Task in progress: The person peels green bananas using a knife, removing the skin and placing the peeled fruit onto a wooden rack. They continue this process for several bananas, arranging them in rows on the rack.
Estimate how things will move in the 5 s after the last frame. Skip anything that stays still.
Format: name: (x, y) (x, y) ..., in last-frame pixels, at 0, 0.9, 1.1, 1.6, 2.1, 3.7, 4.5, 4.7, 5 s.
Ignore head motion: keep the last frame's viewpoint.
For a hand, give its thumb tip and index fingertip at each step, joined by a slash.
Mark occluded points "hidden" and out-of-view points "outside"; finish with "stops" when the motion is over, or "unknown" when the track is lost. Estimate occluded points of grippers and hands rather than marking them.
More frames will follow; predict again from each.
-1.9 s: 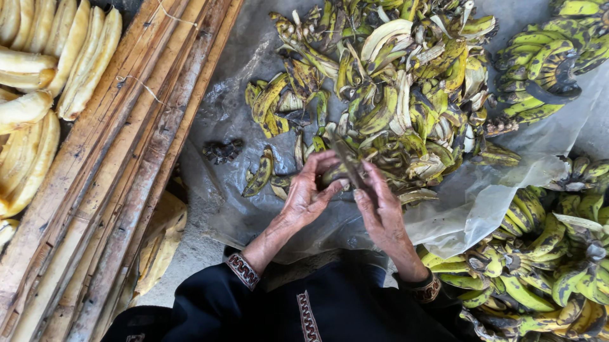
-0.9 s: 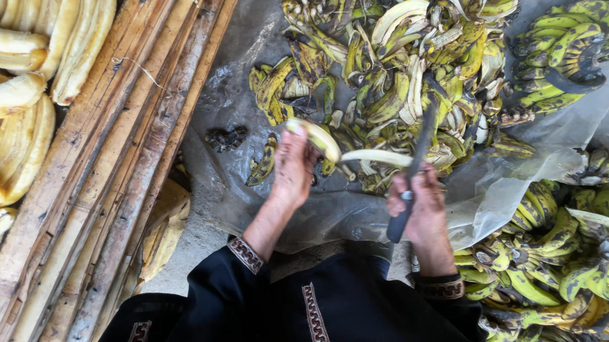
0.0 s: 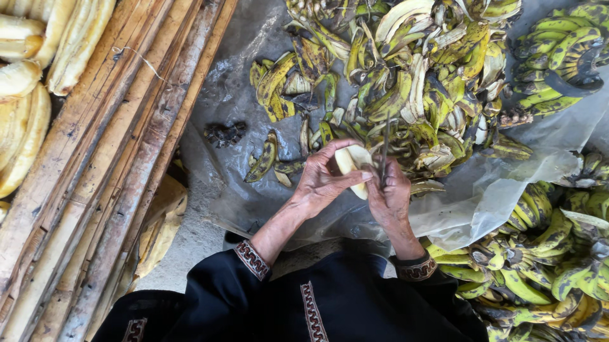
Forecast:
dark-handled knife: (383, 161) (351, 188) (350, 189) (337, 184) (330, 177) (300, 155) (379, 169) (378, 168) (383, 160)
small green banana: (351, 171) (319, 147) (320, 148) (324, 155) (338, 172) hidden hidden hidden hidden
small green banana: (289, 166) (289, 166) (289, 166) (289, 166) (289, 166) (302, 159) (346, 163) (352, 165) (355, 164)
left hand: (366, 176)/(361, 143) (293, 119)/(308, 109) (295, 119)/(311, 110) (303, 123)/(320, 116) (324, 137)/(340, 135) (41, 42)/(45, 43) (345, 174)/(348, 149) (351, 177)/(350, 149) (356, 176)/(357, 146)
right hand: (366, 168)/(372, 160) (360, 205)/(356, 189) (360, 208)/(356, 192) (355, 206)/(354, 192) (355, 199)/(357, 183) (315, 170)/(315, 152) (388, 177)/(374, 147) (388, 178)/(378, 148) (390, 171)/(385, 147)

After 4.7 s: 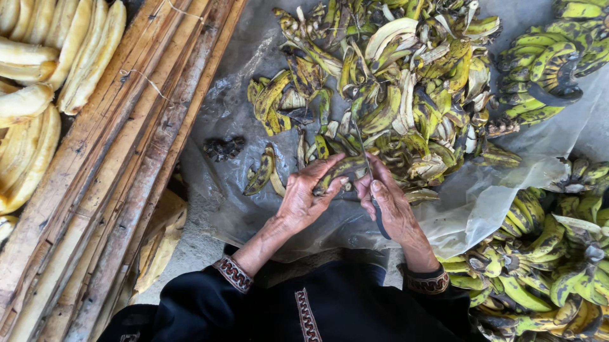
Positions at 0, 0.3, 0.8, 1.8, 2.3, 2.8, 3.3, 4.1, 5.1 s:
dark-handled knife: (369, 173) (374, 165) (350, 158) (351, 157) (370, 160) (406, 159) (383, 164) (351, 195) (327, 168)
small green banana: (343, 170) (345, 169) (340, 177) (327, 161) (336, 171) (344, 172) (340, 172) (307, 151) (329, 167)
left hand: (343, 182)/(341, 155) (348, 181)/(348, 152) (352, 196)/(344, 164) (333, 168)/(329, 144) (343, 181)/(343, 147) (350, 175)/(346, 143) (346, 175)/(344, 137) (285, 124)/(299, 113) (313, 136)/(329, 135)
right hand: (378, 182)/(369, 154) (380, 175)/(376, 153) (365, 183)/(363, 170) (352, 178)/(348, 167) (357, 177)/(356, 177) (381, 171)/(378, 165) (363, 183)/(366, 181) (360, 208)/(353, 191) (351, 193)/(351, 177)

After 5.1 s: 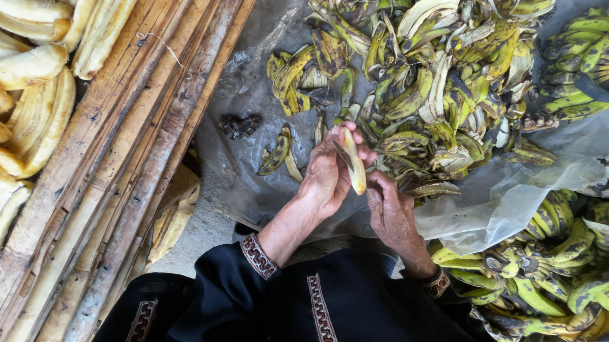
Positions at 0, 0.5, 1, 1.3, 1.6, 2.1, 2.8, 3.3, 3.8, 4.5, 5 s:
dark-handled knife: (347, 161) (335, 142) (325, 127) (320, 119) (394, 100) (369, 165) (383, 164) (371, 163) (403, 165) (411, 160) (384, 156)
small green banana: (352, 161) (351, 165) (200, 93) hidden hidden hidden hidden hidden hidden hidden hidden
small green banana: (276, 152) (276, 152) (276, 152) (276, 152) (287, 147) (307, 138) (338, 176) (351, 173) (342, 157) (338, 141) (355, 153)
left hand: (337, 127)/(355, 127) (339, 137)/(353, 136) (173, 77)/(190, 67) unknown
right hand: (370, 189)/(372, 172) (367, 178)/(370, 160) (348, 142)/(356, 136) (332, 136)/(334, 128) (383, 130)/(399, 107) (378, 164)/(359, 161) (392, 166)/(378, 148) (380, 170)/(370, 161) (385, 174)/(381, 164) (392, 177)/(389, 175) (365, 173)/(366, 159)

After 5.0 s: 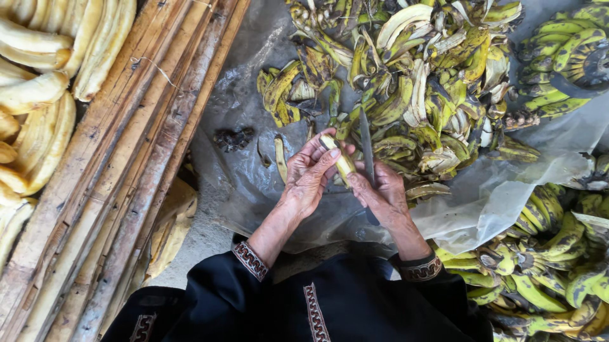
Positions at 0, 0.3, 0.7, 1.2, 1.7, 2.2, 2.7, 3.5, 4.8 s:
dark-handled knife: (368, 160) (384, 154) (401, 153) (397, 163) (430, 153) (347, 193) (335, 188) (326, 170) (371, 131)
small green banana: (339, 159) (347, 165) (344, 167) (328, 164) (323, 165) (311, 152) (316, 156) (334, 171) outside
left hand: (337, 152)/(335, 131) (351, 164)/(348, 135) (358, 175)/(348, 141) (333, 153)/(334, 135) (313, 141)/(328, 133) (284, 128)/(296, 121) (290, 129)/(303, 125) (315, 138)/(329, 139) (70, 21)/outside
right hand: (352, 177)/(351, 164) (363, 169)/(363, 166) (375, 164)/(371, 162) (374, 169)/(375, 161) (392, 170)/(392, 157) (356, 209)/(351, 191) (354, 206)/(350, 190) (351, 192)/(352, 176) (374, 152)/(383, 131)

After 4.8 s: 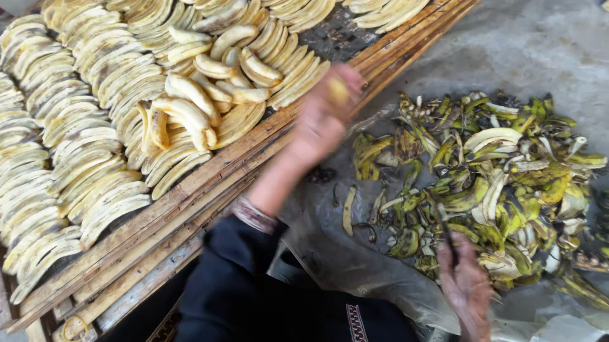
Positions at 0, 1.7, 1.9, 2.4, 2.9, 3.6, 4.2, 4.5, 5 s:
dark-handled knife: (445, 233) (486, 259) stops
bunch of green bananas: outside outside outside outside (448, 248) (370, 225) (369, 215) stops
left hand: (338, 114)/(347, 94) (435, 195)/(447, 174) (428, 193)/(441, 175) (425, 196)/(437, 181) (450, 250)/(514, 227) (358, 211)/(377, 204) (353, 200)/(372, 197) (356, 201)/(372, 192) (346, 198)/(365, 180)
right hand: (444, 251)/(454, 239) (602, 298)/outside outside outside (440, 251)/(470, 235) (380, 232)/(391, 206) (393, 221)/(400, 198) (372, 219)/(393, 204) (389, 214)/(395, 206)

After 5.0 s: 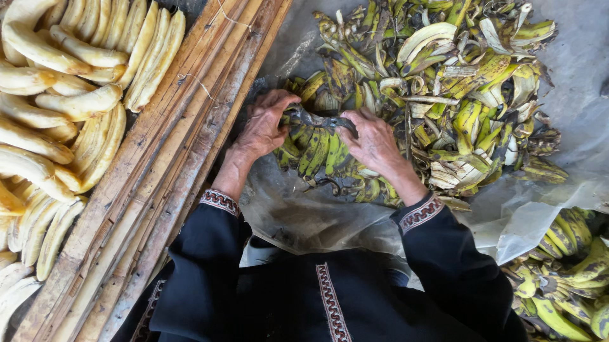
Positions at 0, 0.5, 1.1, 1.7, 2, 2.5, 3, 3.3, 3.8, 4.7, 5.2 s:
dark-handled knife: (408, 141) (408, 141) (443, 171) (470, 194) (487, 199) (492, 193) (470, 194) (462, 196) (497, 193) (463, 211) (481, 186)
bunch of green bananas: (314, 141) (318, 153) (343, 149) stops
small green banana: hidden hidden (388, 190) (395, 175) (414, 184) (419, 197) (408, 193) (397, 197) (371, 157) (405, 189) (414, 191)
left hand: (286, 132)/(299, 101) (306, 139)/(324, 125) (392, 201)/(401, 170) (395, 180)/(386, 164) (413, 189)/(408, 174) (424, 197)/(421, 187) (420, 220)/(407, 179) (418, 216)/(400, 191) (381, 156)/(374, 138) (415, 195)/(403, 180) (429, 209)/(416, 173)
right hand: (339, 131)/(343, 119) (338, 144)/(338, 136) (400, 177)/(400, 157) (448, 200)/(432, 190) (447, 208)/(440, 178) (459, 203)/(443, 182) (440, 209)/(428, 191) (439, 207)/(425, 197) (456, 207)/(460, 188) (422, 201)/(426, 199) (422, 211)/(425, 203)

